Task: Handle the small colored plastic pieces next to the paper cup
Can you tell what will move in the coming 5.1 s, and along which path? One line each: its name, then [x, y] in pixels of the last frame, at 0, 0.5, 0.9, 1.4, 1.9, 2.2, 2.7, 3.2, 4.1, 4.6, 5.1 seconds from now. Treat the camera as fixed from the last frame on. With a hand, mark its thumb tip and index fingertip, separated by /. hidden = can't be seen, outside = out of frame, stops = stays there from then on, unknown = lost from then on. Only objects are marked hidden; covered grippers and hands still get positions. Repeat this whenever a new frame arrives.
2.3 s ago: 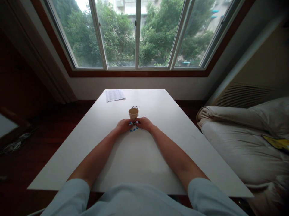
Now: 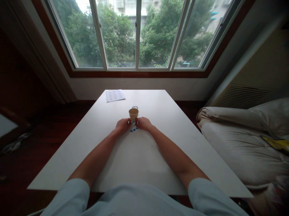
tiny plastic piece: hidden hidden [136, 123] [137, 123] [135, 112] hidden hidden hidden hidden hidden hidden
tiny plastic piece: hidden hidden hidden [130, 122] [130, 121] [130, 120] [131, 112] [131, 112] hidden hidden hidden
left hand: [131, 123]/[131, 123] [131, 123]/[130, 123] [131, 123]/[130, 123] [130, 124]/[130, 123] [131, 123]/[131, 123] [131, 122]/[132, 122] [131, 114]/[131, 114] [132, 113]/[132, 113] [129, 123]/[128, 123] stops
right hand: [137, 125]/[137, 123] [137, 124]/[137, 123] [137, 123]/[138, 123] [137, 125]/[137, 124] [136, 112]/[136, 112] [138, 111]/[138, 110] [147, 112]/[146, 113] [147, 112]/[145, 114] [140, 122]/[140, 122] stops

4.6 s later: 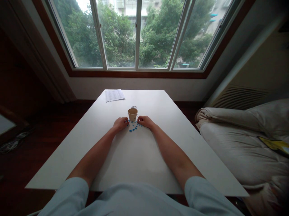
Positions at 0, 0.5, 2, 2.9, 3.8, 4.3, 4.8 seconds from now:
tiny plastic piece: [128, 121] [129, 121] [128, 121] [129, 110] hidden hidden hidden
tiny plastic piece: hidden [137, 121] [136, 121] [140, 117] [138, 109] hidden hidden
left hand: [129, 123]/[128, 122] [129, 123]/[128, 123] [128, 123]/[128, 122] [129, 111]/[129, 111] [124, 118]/[126, 117] [127, 120]/[129, 120] [130, 122]/[132, 122]
right hand: [139, 122]/[138, 122] [138, 123]/[138, 122] [139, 124]/[136, 123] [141, 116]/[141, 116] [140, 109]/[138, 107] [140, 120]/[138, 120] [139, 122]/[136, 122]

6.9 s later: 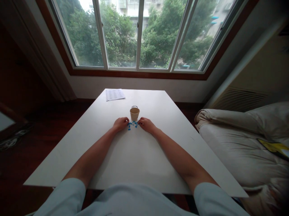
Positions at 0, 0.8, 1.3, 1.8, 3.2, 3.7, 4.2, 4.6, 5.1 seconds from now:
left hand: [129, 122]/[129, 122] [129, 122]/[130, 122] [133, 124]/[133, 123] [134, 126]/[135, 124] [132, 125]/[134, 124] [132, 124]/[133, 125] stops
right hand: [140, 124]/[137, 124] [139, 124]/[138, 125] [140, 122]/[139, 123] [142, 115]/[140, 115] [138, 124]/[137, 123] [138, 124]/[136, 124] [137, 124]/[136, 125] [137, 124]/[136, 125] [141, 121]/[139, 122]

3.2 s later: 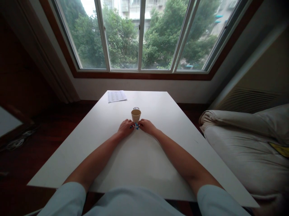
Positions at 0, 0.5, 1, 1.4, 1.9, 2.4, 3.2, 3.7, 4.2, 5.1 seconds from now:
tiny plastic piece: hidden hidden [138, 125] [138, 125] [140, 122] [143, 112] hidden hidden hidden hidden
tiny plastic piece: hidden hidden hidden hidden hidden hidden [133, 123] [132, 122] [131, 115] [135, 109]
left hand: [133, 127]/[135, 126] [133, 126]/[134, 127] [133, 126]/[134, 126] [133, 126]/[134, 127] [134, 124]/[134, 125] [133, 124]/[134, 125] [133, 123]/[134, 125] [132, 123]/[133, 123] [130, 116]/[131, 116] [135, 111]/[136, 111]
right hand: [140, 126]/[138, 125] [139, 126]/[138, 126] [139, 126]/[137, 127] [139, 126]/[138, 127] [143, 123]/[141, 124] [144, 113]/[143, 113] [148, 115]/[146, 114] [144, 119]/[143, 119] stops

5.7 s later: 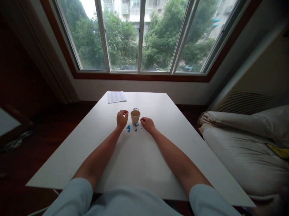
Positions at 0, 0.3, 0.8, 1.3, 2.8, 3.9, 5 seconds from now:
tiny dark plastic piece: [141, 128] [141, 128] [141, 128] [140, 127] [140, 124] [139, 124] [140, 120]
left hand: [127, 113]/[128, 113] [127, 119]/[127, 120] [127, 126]/[128, 126] [127, 131]/[129, 128] [128, 126]/[130, 125] stops
right hand: [142, 121]/[141, 121] [142, 121]/[141, 121] [142, 125]/[141, 125] [141, 128]/[142, 127] [141, 124]/[141, 124] [140, 125]/[139, 124] [142, 121]/[140, 120]

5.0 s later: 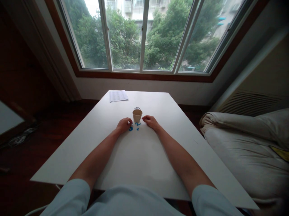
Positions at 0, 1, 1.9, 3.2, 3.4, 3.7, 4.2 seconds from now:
tiny dark plastic piece: [142, 119] [143, 118] [144, 117] [141, 110] [142, 110] hidden hidden
right hand: [144, 120]/[142, 119] [145, 120]/[143, 118] [145, 119]/[144, 118] [142, 112]/[141, 110] [144, 112]/[142, 110] [144, 112]/[142, 111] [148, 116]/[146, 114]

